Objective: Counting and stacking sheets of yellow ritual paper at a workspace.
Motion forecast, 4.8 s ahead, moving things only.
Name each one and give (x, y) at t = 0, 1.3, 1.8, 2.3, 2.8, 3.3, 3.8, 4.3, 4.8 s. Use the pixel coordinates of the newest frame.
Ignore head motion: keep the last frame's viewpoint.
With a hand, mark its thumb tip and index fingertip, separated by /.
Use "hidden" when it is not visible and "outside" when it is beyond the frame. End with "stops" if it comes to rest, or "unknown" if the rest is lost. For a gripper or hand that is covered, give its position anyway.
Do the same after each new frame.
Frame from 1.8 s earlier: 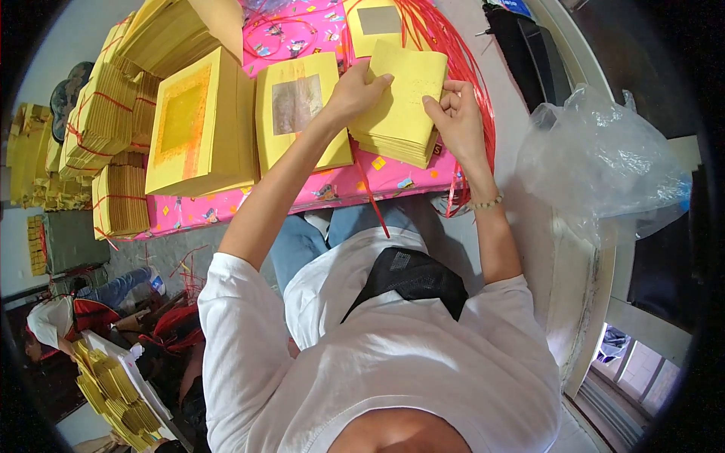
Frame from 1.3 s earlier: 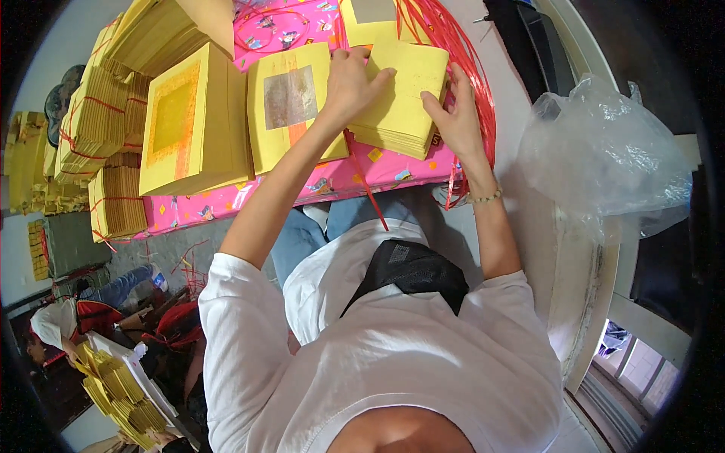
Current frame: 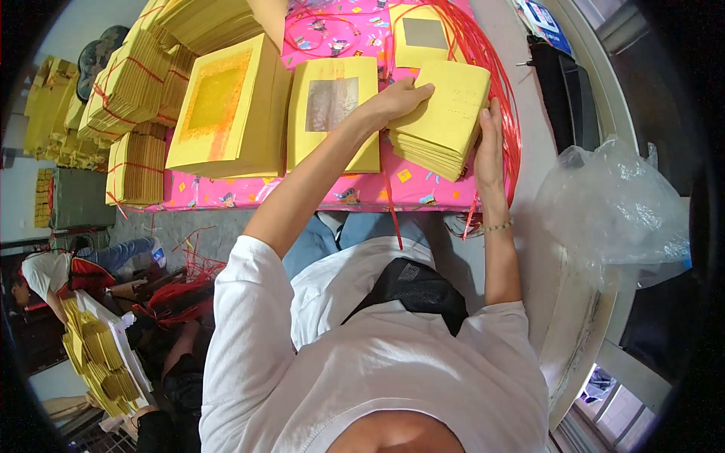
stack of folded yellow paper: (443, 113) (426, 104) stops
batch of yellow gold-printed sheets: (215, 102) (215, 102) (214, 99) (214, 99) (216, 99) (214, 99) (210, 93) (179, 73) (200, 88)
left hand: (435, 88)/(427, 98) (212, 163)/(190, 133) (216, 159)/(198, 134) (207, 158)/(205, 142) (207, 155)/(205, 140) (207, 154)/(205, 140) (206, 140)/(201, 125) (140, 145)/(135, 136) (146, 151)/(141, 136)
right hand: (482, 106)/(488, 95) (255, 159)/(249, 128) (246, 153)/(246, 133) (242, 140)/(249, 134) (240, 137)/(250, 132) (239, 135)/(248, 131) (221, 132)/(229, 121) (252, 65)/(269, 17) (242, 53)/(248, 33)

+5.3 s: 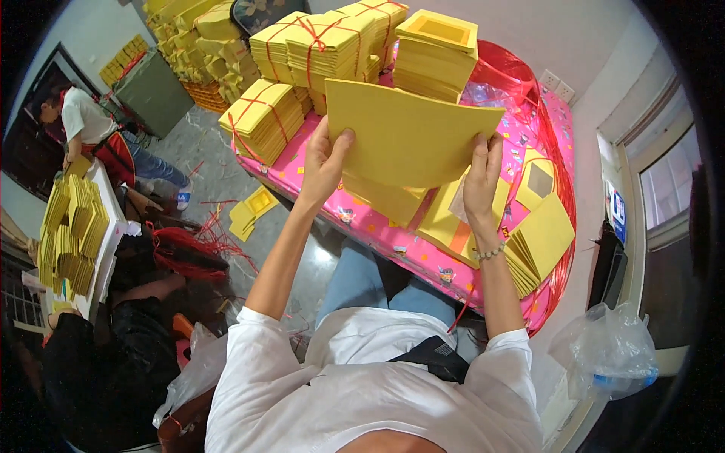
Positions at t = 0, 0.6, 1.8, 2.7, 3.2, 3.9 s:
batch of yellow gold-printed sheets: (410, 134) (460, 213) (475, 212) (477, 226) (457, 246) (442, 248)
left hand: (352, 132)/(354, 112) (440, 205)/(438, 186) (469, 208)/(470, 189) (467, 216)/(470, 197) (445, 234)/(449, 217) (434, 235)/(438, 216)
right hand: (479, 137)/(474, 127) (462, 200)/(450, 183) (481, 225)/(491, 202) (478, 238)/(490, 212) (493, 226)/(482, 220) (466, 253)/(455, 251)

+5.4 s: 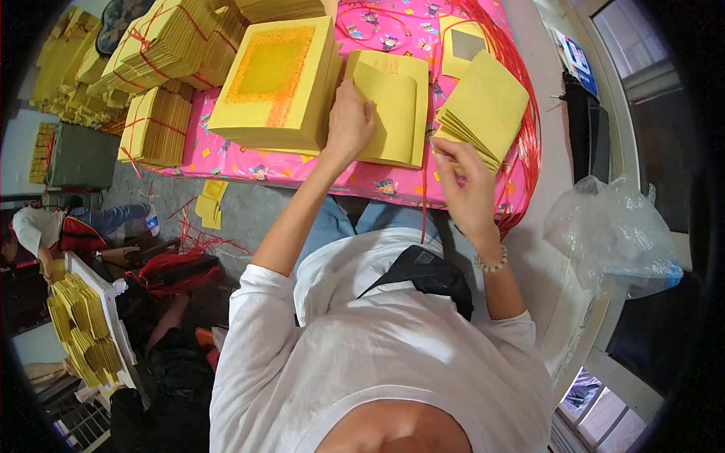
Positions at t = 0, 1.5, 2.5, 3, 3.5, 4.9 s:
batch of yellow gold-printed sheets: (386, 113) (340, 138) stops
batch of yellow gold-printed sheets: (268, 71) (267, 72) (271, 63) (275, 67) (303, 68) (328, 68)
left hand: (369, 103)/(353, 81) (264, 126)/(264, 117) (268, 114)/(263, 99) (232, 101)/(232, 89) (263, 87)/(246, 55) (295, 55)/(307, 50)
right hand: (439, 158)/(439, 144) (301, 121)/(308, 113) (295, 99)/(300, 92) (306, 90)/(344, 28) (297, 106)/(301, 59) (325, 61)/(322, 53)

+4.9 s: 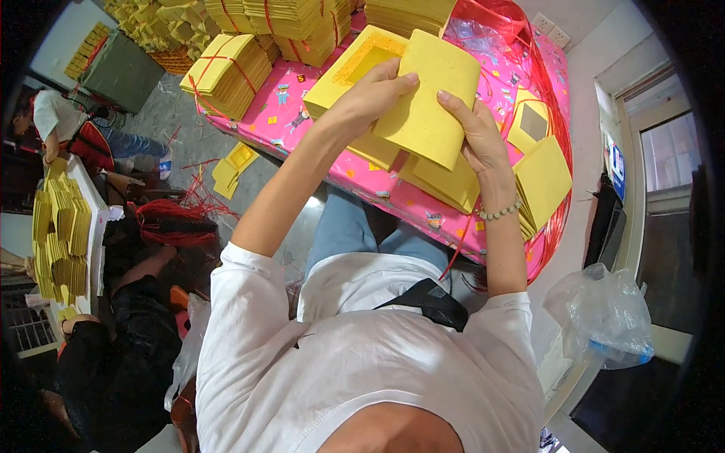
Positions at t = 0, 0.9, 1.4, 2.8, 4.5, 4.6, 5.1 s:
batch of yellow gold-printed sheets: (431, 99) (446, 140) (436, 155) (465, 138) (460, 156) stops
left hand: (418, 76)/(423, 75) (421, 125)/(425, 107) (413, 133)/(417, 116) (447, 114)/(447, 107) (448, 153)/(459, 133) (448, 153)/(464, 139) (457, 152)/(480, 143)
right hand: (442, 94)/(434, 84) (476, 123)/(464, 110) (457, 149)/(447, 141) (516, 170)/(521, 156) (457, 180)/(461, 171) (455, 179)/(461, 163) (444, 207)/(461, 179)

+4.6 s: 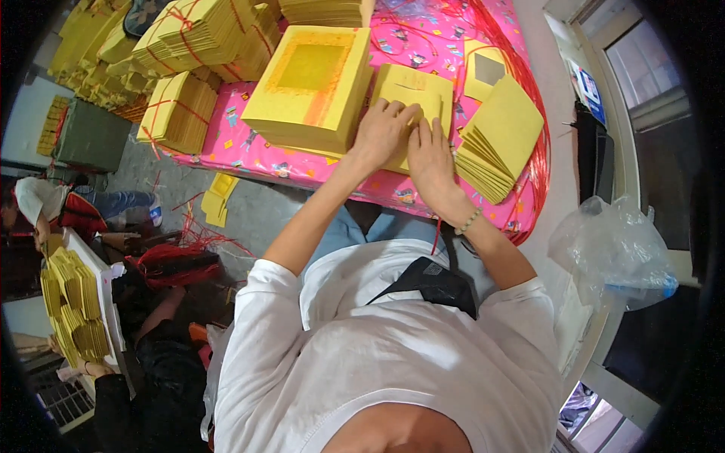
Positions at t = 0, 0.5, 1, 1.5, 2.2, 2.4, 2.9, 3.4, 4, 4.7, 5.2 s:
batch of yellow gold-printed sheets: (412, 121) (415, 126) (414, 125) (410, 104) stops
batch of yellow gold-printed sheets: (308, 70) (308, 70) (308, 70) (308, 70) (312, 68) (313, 69) (313, 68) (317, 59) (338, 62) (356, 79) (360, 86)
left hand: (405, 125)/(417, 105) (415, 121)/(436, 106) (413, 127)/(433, 103) (320, 130)/(331, 102) (298, 119)/(298, 114) (298, 120)/(297, 115) (298, 119)/(298, 113) (287, 90)/(292, 80) (308, 72)/(292, 46) (332, 65)/(338, 62) (338, 70)/(343, 71)
right hand: (419, 149)/(421, 131) (415, 181)/(424, 147) (410, 193)/(423, 156) (363, 137)/(366, 118) (337, 116)/(344, 116) (336, 114)/(344, 116) (336, 112)/(343, 111) (335, 92)/(364, 57) (331, 97)/(340, 52) (357, 67)/(356, 57) (359, 73)/(356, 65)

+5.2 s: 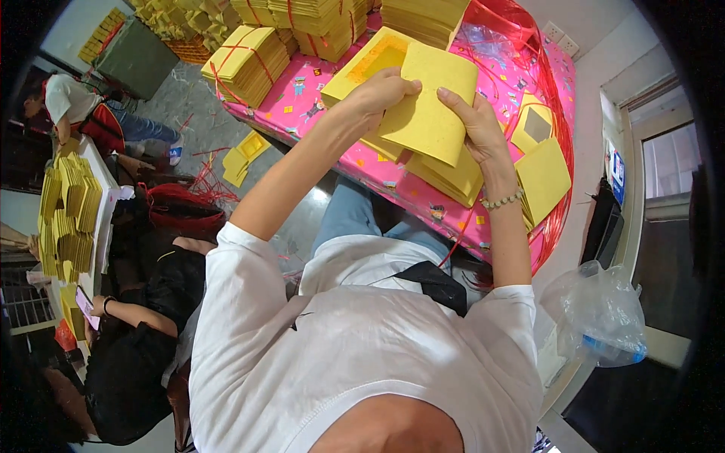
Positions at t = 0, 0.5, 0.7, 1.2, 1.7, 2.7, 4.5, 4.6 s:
batch of yellow gold-printed sheets: (431, 102) (439, 113) (449, 122) (451, 136) (448, 149) (442, 143) (460, 142) (460, 143)
left hand: (422, 82)/(423, 84) (432, 102)/(429, 79) (434, 122)/(429, 94) (426, 140)/(419, 117) (430, 142)/(424, 116) (428, 128)/(426, 106) (451, 129)/(447, 121) (451, 129)/(446, 121)
right hand: (440, 92)/(436, 83) (446, 114)/(451, 93) (450, 133)/(462, 104) (450, 151)/(463, 119) (472, 129)/(468, 118) (456, 153)/(448, 145) (480, 150)/(489, 123) (478, 152)/(487, 125)

